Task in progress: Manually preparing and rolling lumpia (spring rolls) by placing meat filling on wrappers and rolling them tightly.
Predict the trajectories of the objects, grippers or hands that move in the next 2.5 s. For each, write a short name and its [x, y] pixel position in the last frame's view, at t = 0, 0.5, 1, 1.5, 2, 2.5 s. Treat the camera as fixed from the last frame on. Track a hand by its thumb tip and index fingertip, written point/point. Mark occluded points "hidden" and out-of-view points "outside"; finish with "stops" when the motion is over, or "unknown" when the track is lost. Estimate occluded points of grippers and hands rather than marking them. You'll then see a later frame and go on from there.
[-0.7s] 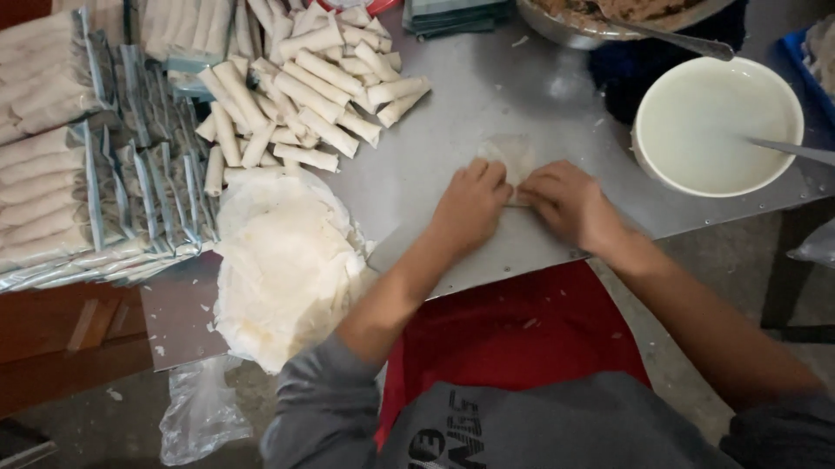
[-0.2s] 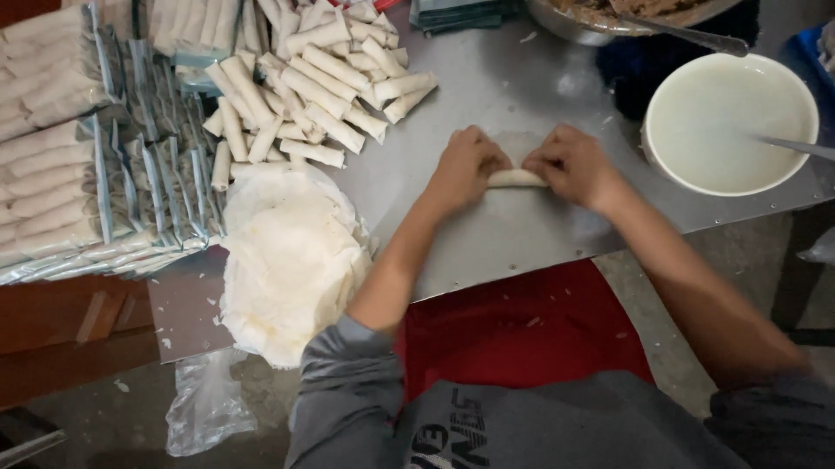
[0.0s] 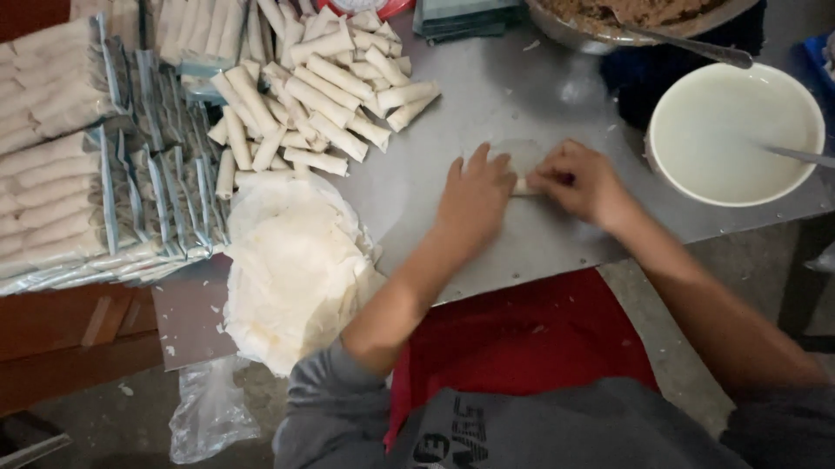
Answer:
rolled lumpia: [519, 185] [531, 154] [531, 138] [503, 161] [336, 63] [336, 63]
thin white lumpia wrapper: [299, 266] [299, 266] [299, 266] [299, 266] [295, 267] [453, 202]
left hand: [501, 191]/[511, 177] [535, 151]/[517, 128] [524, 157]/[523, 109] [496, 164]/[504, 148] [361, 235]/[328, 213] [493, 241]/[484, 201]
right hand: [532, 180]/[535, 175] [546, 110]/[544, 118] [556, 124]/[548, 124] [506, 163]/[516, 147] [526, 142]/[528, 135] [552, 137]/[547, 140]

